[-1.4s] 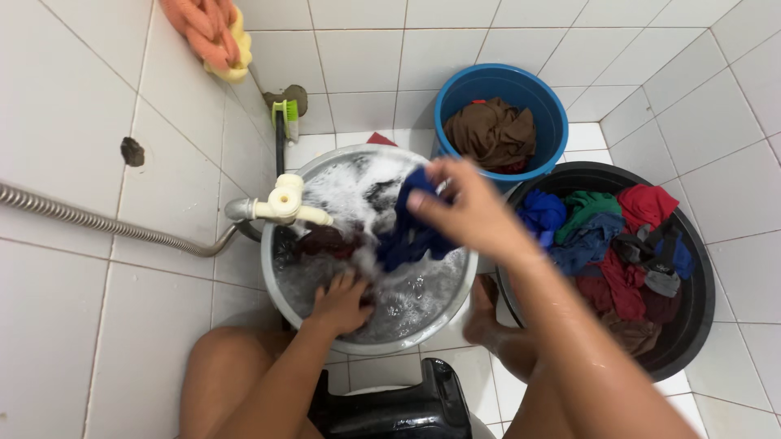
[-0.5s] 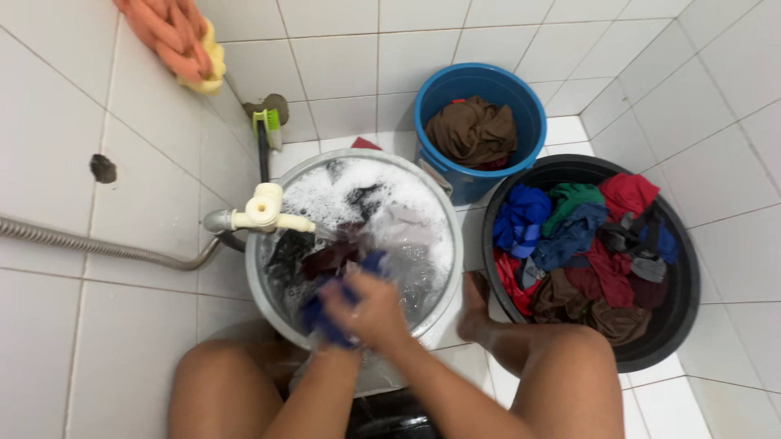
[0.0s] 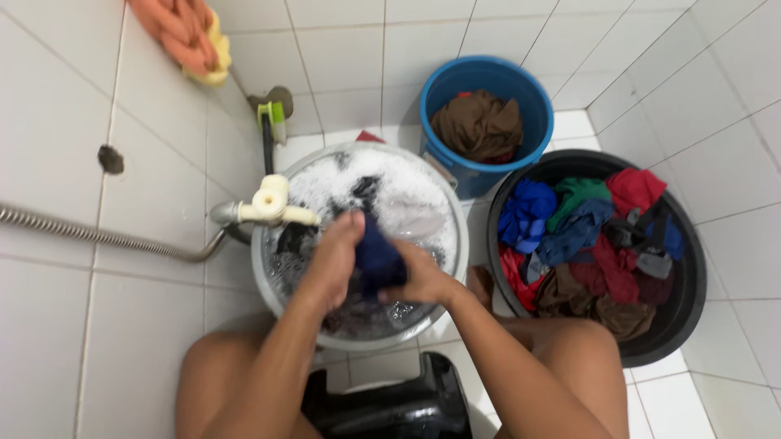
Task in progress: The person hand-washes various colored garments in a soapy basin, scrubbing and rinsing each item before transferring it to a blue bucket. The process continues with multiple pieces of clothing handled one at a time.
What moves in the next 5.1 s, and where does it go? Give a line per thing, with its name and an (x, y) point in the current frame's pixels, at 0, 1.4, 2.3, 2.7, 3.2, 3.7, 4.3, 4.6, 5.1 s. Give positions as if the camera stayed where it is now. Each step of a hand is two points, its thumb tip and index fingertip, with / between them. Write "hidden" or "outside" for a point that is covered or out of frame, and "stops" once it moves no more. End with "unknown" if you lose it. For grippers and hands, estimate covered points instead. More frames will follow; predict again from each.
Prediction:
navy blue garment: (377, 261) (389, 242) (472, 59) (503, 122) stops
large black garment: (293, 238) (293, 238) (293, 238) (293, 238) (327, 256) (341, 264) (350, 210) (379, 272) (392, 304)
maroon garment: (354, 317) (354, 317) (345, 212) (366, 241) (358, 266) (414, 178) stops
left hand: (352, 222)/(367, 226) (383, 235)/(378, 217) (376, 250)/(382, 223) (382, 277)/(358, 268) (338, 201)/(334, 198) (358, 306)/(355, 293) (324, 98)/(341, 95) (352, 258)/(352, 238) (376, 270)/(357, 281)
right hand: (390, 287)/(390, 244) (416, 224)/(408, 227) (472, 41)/(496, 43) (415, 277)/(405, 261) (428, 218)/(427, 227) (402, 254)/(400, 239) (442, 241)/(443, 203) (419, 248)/(411, 223) (421, 278)/(419, 278)

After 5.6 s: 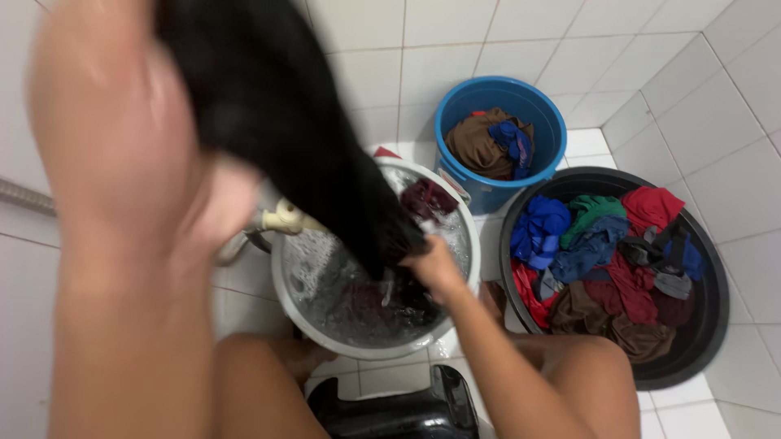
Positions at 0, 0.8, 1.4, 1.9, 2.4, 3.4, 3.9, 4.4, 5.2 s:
large black garment: (299, 134) (378, 236) (391, 236) (379, 260) (398, 283) (488, 148) stops
maroon garment: (427, 200) (427, 200) (427, 200) (427, 200) (427, 200) (427, 200) (378, 246) (390, 259) (386, 231)
left hand: (198, 36)/(249, 72) (347, 230)/(358, 213) (346, 260)/(393, 275) (354, 246)/(350, 234) (436, 329)/(441, 328) (383, 315)/(375, 300) (353, 194)/(366, 180) (370, 299)/(356, 265) (375, 176)/(385, 179)
right hand: (400, 258)/(404, 237) (437, 246)/(392, 238) (393, 235)/(400, 186) (434, 239)/(405, 237) (368, 280)/(373, 272) (414, 309)/(418, 295) (448, 217)/(446, 205) (423, 280)/(434, 257) (426, 267)/(426, 246)

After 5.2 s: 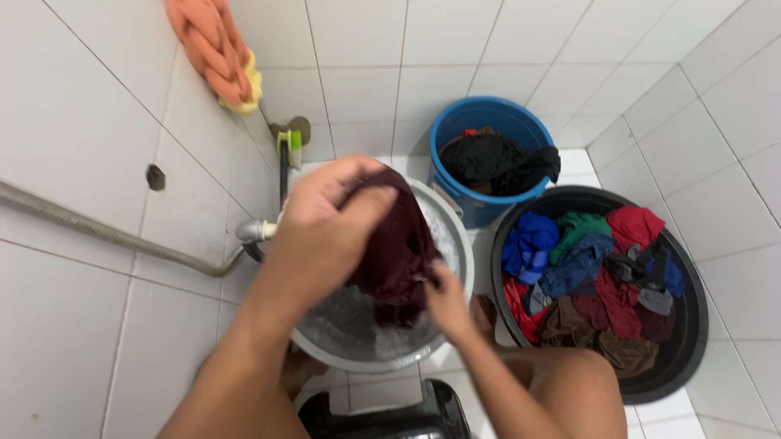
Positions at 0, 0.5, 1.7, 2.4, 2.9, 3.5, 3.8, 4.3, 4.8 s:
maroon garment: (393, 248) (401, 278) (416, 238) (395, 251) (405, 246) (416, 264) (402, 276) (387, 275) (387, 287)
left hand: (384, 195)/(393, 198) (366, 306)/(358, 276) (352, 269)/(343, 265) (348, 203)/(347, 206) (389, 196)/(379, 173) (391, 273)/(389, 271) (399, 242)/(397, 239) (338, 256)/(343, 250) (363, 296)/(360, 278)
right hand: (425, 283)/(425, 262) (435, 258)/(436, 243) (435, 148)/(426, 165) (444, 242)/(455, 221) (403, 304)/(409, 287) (444, 252)/(469, 231) (423, 279)/(423, 270) (465, 230)/(468, 220) (441, 288)/(434, 275)

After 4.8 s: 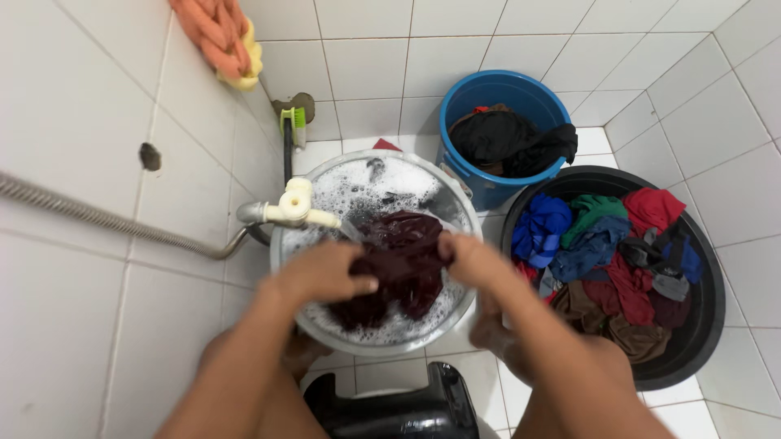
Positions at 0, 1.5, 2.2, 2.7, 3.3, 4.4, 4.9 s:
maroon garment: (393, 268) (403, 150) (388, 147) (378, 144) (419, 159) (407, 223) (409, 224)
left hand: (369, 278)/(365, 260) (413, 122)/(395, 94) (385, 286)/(378, 288) (312, 1)/(370, 64) (415, 265)/(353, 206) (342, 208)/(411, 207) (425, 253)/(417, 219)
right hand: (449, 270)/(442, 257) (560, 68)/(530, 80) (413, 270)/(415, 263) (378, 281)/(400, 227) (451, 137)/(428, 111) (448, 203)/(424, 154) (428, 190)/(396, 206)

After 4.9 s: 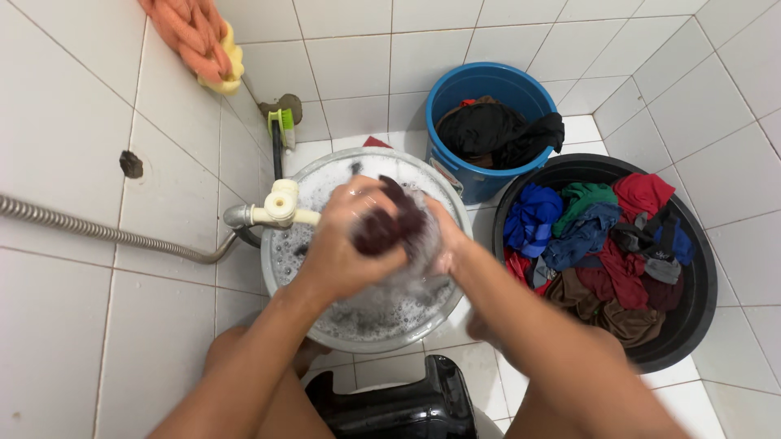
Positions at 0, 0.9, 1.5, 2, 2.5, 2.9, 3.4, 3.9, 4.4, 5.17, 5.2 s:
maroon garment: (390, 224) (451, 136) (450, 118) stops
light grey garment: hidden (438, 281) (380, 275) (365, 59) (393, 266) (382, 282) (375, 227) (391, 237) (379, 275) (413, 275) (400, 256)
left hand: (403, 253)/(394, 219) (374, 272)/(381, 243) (370, 264)/(378, 269) outside/(277, 8) (359, 306)/(359, 266) (359, 308)/(354, 274) (349, 221)/(327, 197) (388, 277)/(354, 232) (317, 266)/(384, 264) (431, 284)/(427, 284) (435, 290)/(431, 292)
right hand: (407, 189)/(377, 207) (454, 112)/(473, 99) (407, 284)/(403, 256) outside/(449, 5) (405, 250)/(411, 236) (415, 291)/(409, 265) (428, 235)/(409, 213) (426, 202)/(403, 195) (352, 285)/(358, 268) (357, 240)/(358, 253) (356, 250)/(358, 261)

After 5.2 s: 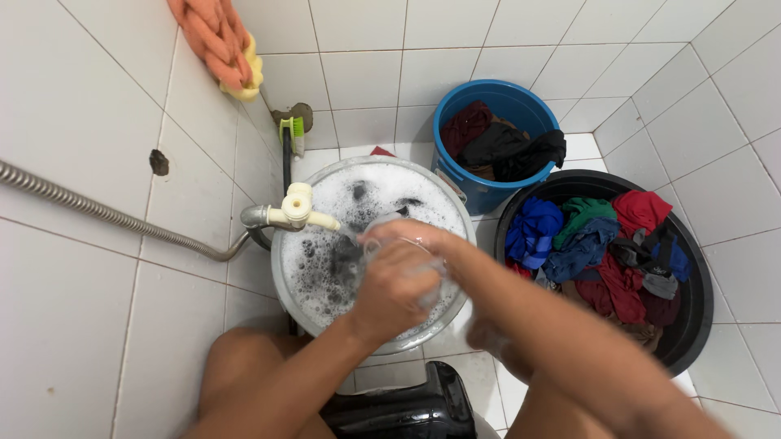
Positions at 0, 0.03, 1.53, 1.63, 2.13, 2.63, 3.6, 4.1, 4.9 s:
light grey garment: (421, 274) (408, 255) (500, 145) (500, 145) (500, 145) (500, 145) (500, 145) (500, 145) hidden
small black garment: hidden hidden (406, 277) (403, 256) (390, 264) (385, 260) (369, 257) (381, 253) (432, 134)
left hand: (438, 283)/(435, 283) (442, 290)/(437, 291) (360, 297)/(362, 267) (370, 293)/(367, 259) (361, 263)/(357, 257) (337, 280)/(331, 265) (327, 235)/(363, 232) (347, 236)/(371, 235) (403, 264)/(395, 226)
right hand: (366, 239)/(366, 252) (363, 249)/(365, 259) (384, 260)/(395, 268) (388, 225)/(403, 238) (421, 254)/(426, 217) (423, 262)/(414, 232) (375, 235)/(378, 233) (407, 229)/(395, 234) (460, 104)/(474, 113)

